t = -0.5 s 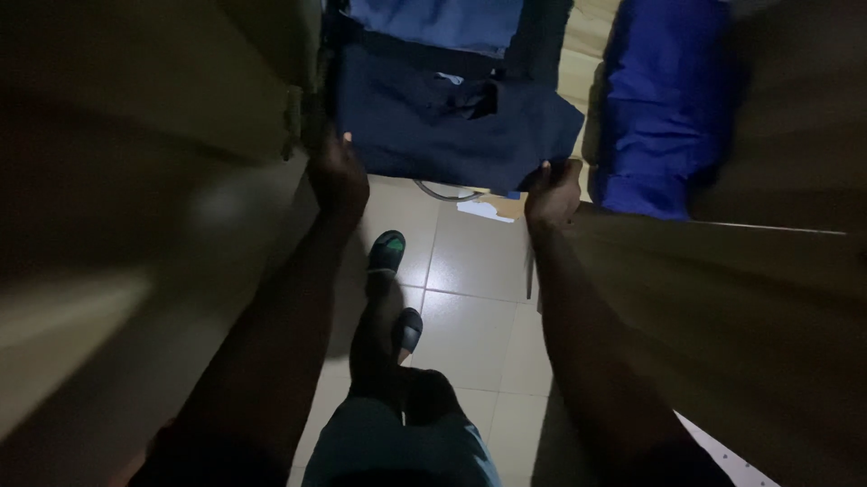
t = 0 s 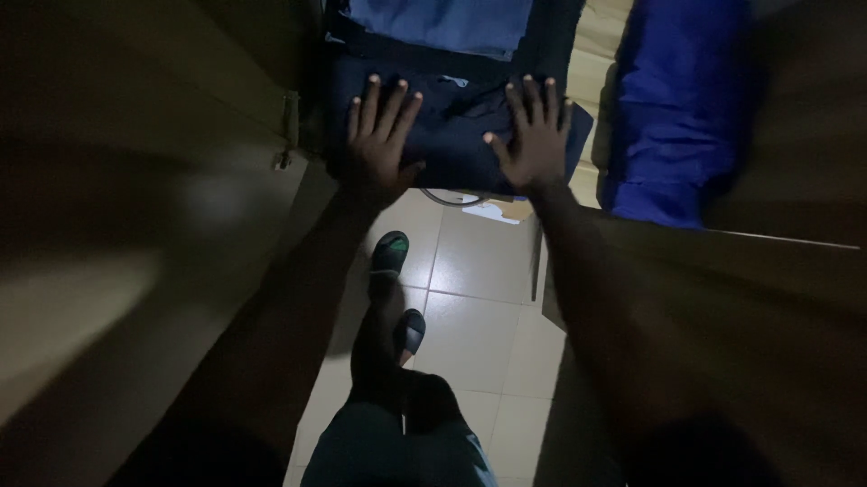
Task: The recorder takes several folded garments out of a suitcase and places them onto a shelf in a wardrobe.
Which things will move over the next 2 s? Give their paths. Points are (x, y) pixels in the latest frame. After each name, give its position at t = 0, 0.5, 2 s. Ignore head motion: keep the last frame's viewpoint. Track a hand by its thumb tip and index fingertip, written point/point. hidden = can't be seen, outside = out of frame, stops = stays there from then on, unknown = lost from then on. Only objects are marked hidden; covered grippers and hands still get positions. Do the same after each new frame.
left hand: (421, 152)/(404, 91) (423, 174)/(396, 86) outside
right hand: (485, 134)/(511, 85) (519, 154)/(555, 105) outside

